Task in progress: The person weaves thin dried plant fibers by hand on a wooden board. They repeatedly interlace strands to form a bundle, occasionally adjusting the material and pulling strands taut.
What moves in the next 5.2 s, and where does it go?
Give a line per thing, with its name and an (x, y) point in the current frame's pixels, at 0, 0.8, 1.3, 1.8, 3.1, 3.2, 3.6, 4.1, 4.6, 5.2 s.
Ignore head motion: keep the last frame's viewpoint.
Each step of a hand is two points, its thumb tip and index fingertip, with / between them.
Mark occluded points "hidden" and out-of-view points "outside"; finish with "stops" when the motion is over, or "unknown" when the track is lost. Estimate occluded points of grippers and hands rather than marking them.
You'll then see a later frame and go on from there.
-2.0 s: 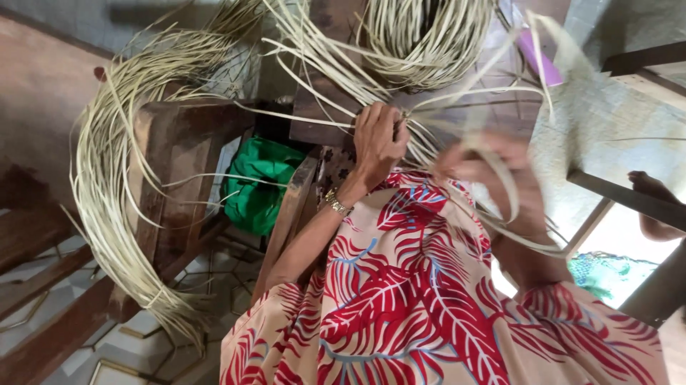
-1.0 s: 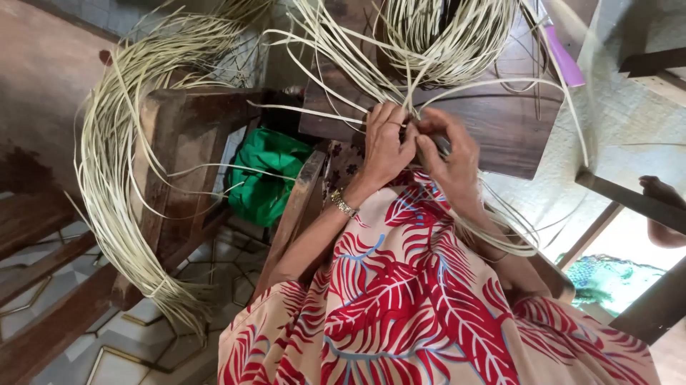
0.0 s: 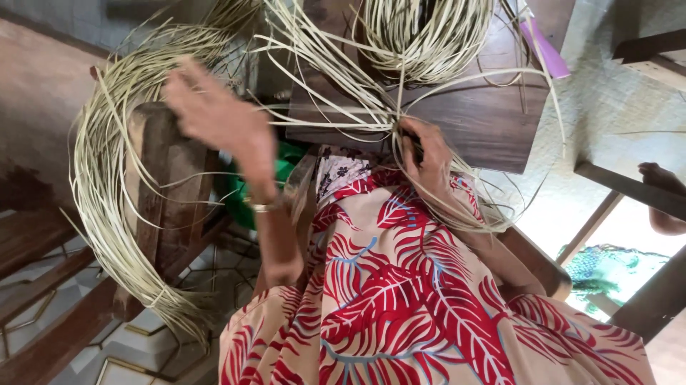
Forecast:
left hand: (220, 100)/(182, 60) (326, 117)/(339, 115) (395, 129)/(390, 129) (392, 127)/(389, 130) (396, 125)/(394, 127) (396, 127)/(393, 127) (396, 127)/(393, 128) (393, 128)/(393, 129) (401, 138)/(397, 132) (402, 135)/(396, 133)
right hand: (407, 137)/(405, 120) (406, 137)/(405, 119) (425, 126)/(422, 111) (402, 128)/(402, 117) (397, 140)/(406, 144) (402, 141)/(403, 141) (406, 142)/(401, 142) (407, 124)/(407, 127) stops

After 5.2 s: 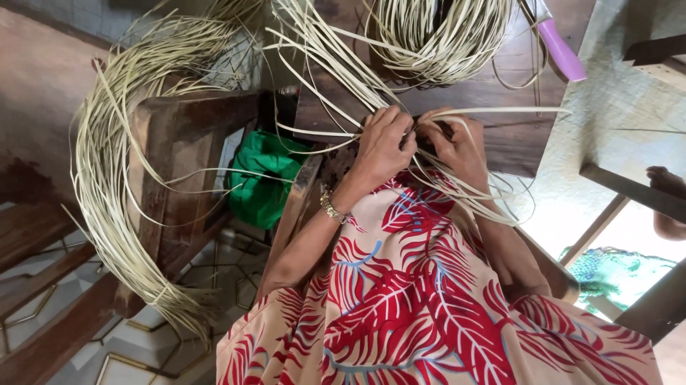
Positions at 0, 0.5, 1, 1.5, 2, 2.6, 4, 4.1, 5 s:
partly woven fiber bundle: (414, 130) (413, 135) (416, 130) (422, 102) (407, 114) (419, 146) (406, 104) (405, 104) (398, 105)
left hand: (412, 134)/(406, 132) (412, 134)/(403, 136) (422, 126)/(411, 128) (421, 98)/(420, 99) (432, 131)/(425, 118) outside/(219, 6) (395, 102)/(384, 113) stops
right hand: (420, 121)/(420, 120) (424, 148)/(417, 144) (411, 143)/(427, 115) (408, 143)/(413, 144) (419, 154)/(424, 143) (430, 154)/(443, 154) (634, 127)/(646, 120) (631, 126)/(646, 108) (601, 121)/(633, 101)

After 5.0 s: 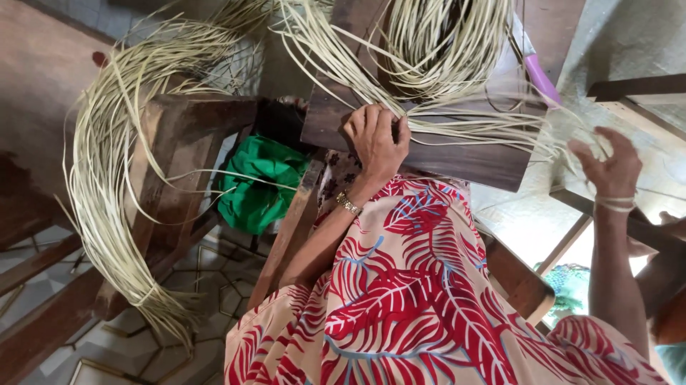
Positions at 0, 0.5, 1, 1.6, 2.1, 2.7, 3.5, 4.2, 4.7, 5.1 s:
pair of thin fiber strands: hidden hidden hidden hidden (405, 121) (424, 166) (523, 180) (573, 229) (607, 238) (596, 203)
left hand: (405, 115)/(392, 123) (405, 117)/(393, 122) (406, 117)/(393, 122) (394, 126)/(388, 120) (398, 140)/(406, 131) (415, 196)/(413, 192) outside (482, 39)/(494, 28) (546, 87)/(558, 88) (562, 92)/(577, 86)
right hand: (576, 143)/(601, 127) (531, 185)/(569, 170) (572, 154)/(562, 143) (400, 69)/(406, 73) (402, 146)/(402, 146) (427, 186)/(415, 168) (528, 171)/(509, 174) (551, 212)/(541, 207) (650, 260)/(650, 254) (624, 220)/(602, 212)

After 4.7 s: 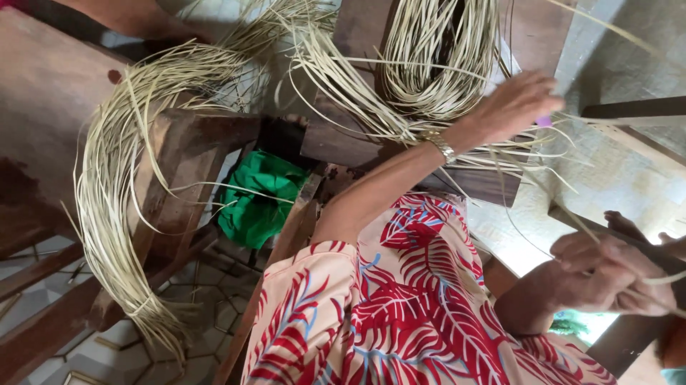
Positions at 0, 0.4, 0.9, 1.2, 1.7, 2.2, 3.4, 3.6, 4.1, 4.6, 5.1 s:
partly woven fiber bundle: (409, 133) (409, 133) (409, 133) (409, 133) (409, 133) (409, 133) (410, 123) (410, 125) (412, 120) stops
pair of thin fiber strands: (606, 251) (592, 215) (562, 177) (540, 136) (497, 135) (444, 150) (373, 121) (372, 122) hidden hidden hidden
left hand: (541, 107)/(552, 108) (555, 110)/(569, 105) (483, 178)/(485, 192) (405, 185)/(404, 199) (320, 194)/(335, 204) (378, 163)/(391, 184) (400, 120)/(390, 107) (410, 123)/(392, 116) (410, 124)/(401, 124) stops
right hand: (649, 274)/(647, 267) (617, 228)/(596, 221) (626, 150)/(608, 154) (625, 96)/(607, 116) (631, 80)/(617, 79) (585, 113)/(596, 103) (433, 125)/(434, 124) (428, 125)/(430, 124) (428, 117)/(430, 117) (421, 123)/(417, 119) (408, 111)/(408, 107)

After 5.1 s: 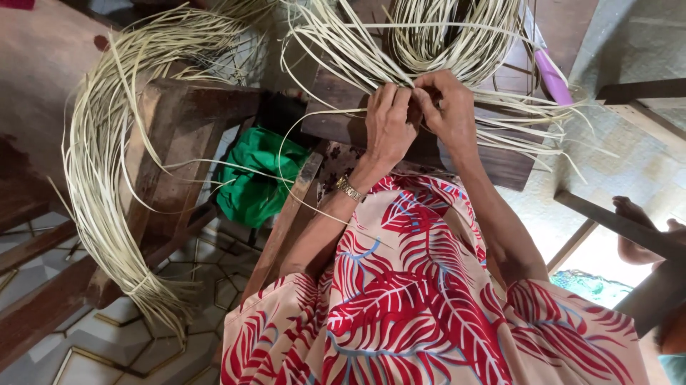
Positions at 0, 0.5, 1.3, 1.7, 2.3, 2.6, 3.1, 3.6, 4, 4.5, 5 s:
partly woven fiber bundle: (416, 95) (415, 96) (417, 103) (419, 101) (414, 101) (415, 103) (418, 108) (420, 105) (418, 106) (414, 107) (421, 112)
left hand: (415, 103)/(411, 101) (408, 112)/(408, 102) (415, 110)/(407, 112) (413, 104)/(410, 106) (415, 109)/(411, 109) (416, 107)/(411, 111) (416, 109)/(414, 112) (419, 109)/(410, 115) (417, 109)/(413, 113) (412, 121)/(412, 112) (420, 120)/(417, 116)
right hand: (416, 88)/(417, 83) (416, 93)/(418, 92) (434, 114)/(432, 119) (423, 117)/(432, 117) (423, 97)/(419, 106) (432, 107)/(433, 100) (426, 124)/(427, 123) (416, 158)/(414, 145) (453, 119)/(445, 97) (413, 116)/(423, 109) (472, 145)/(471, 144)

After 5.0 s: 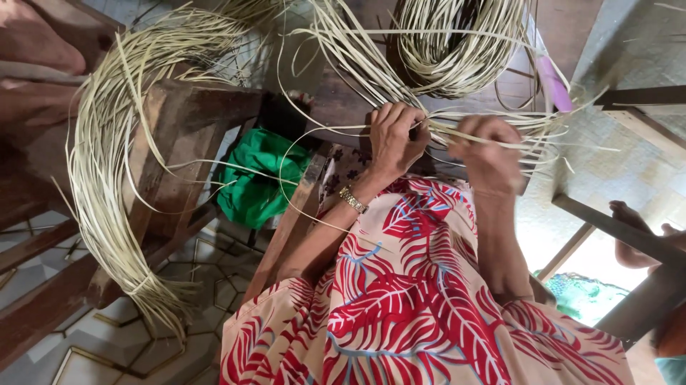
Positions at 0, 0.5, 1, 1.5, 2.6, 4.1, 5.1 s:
left hand: (425, 127)/(422, 123) (424, 127)/(422, 119) (335, 81)/(328, 61) (422, 118)/(411, 111) (413, 120)/(415, 122) (415, 125)/(411, 129) (417, 125)/(417, 126)
right hand: (477, 153)/(476, 152) (412, 152)/(428, 118) (418, 140)/(427, 116) (419, 139)/(424, 116) (422, 135)/(425, 133) (426, 107)/(436, 105) (434, 118)/(439, 122)

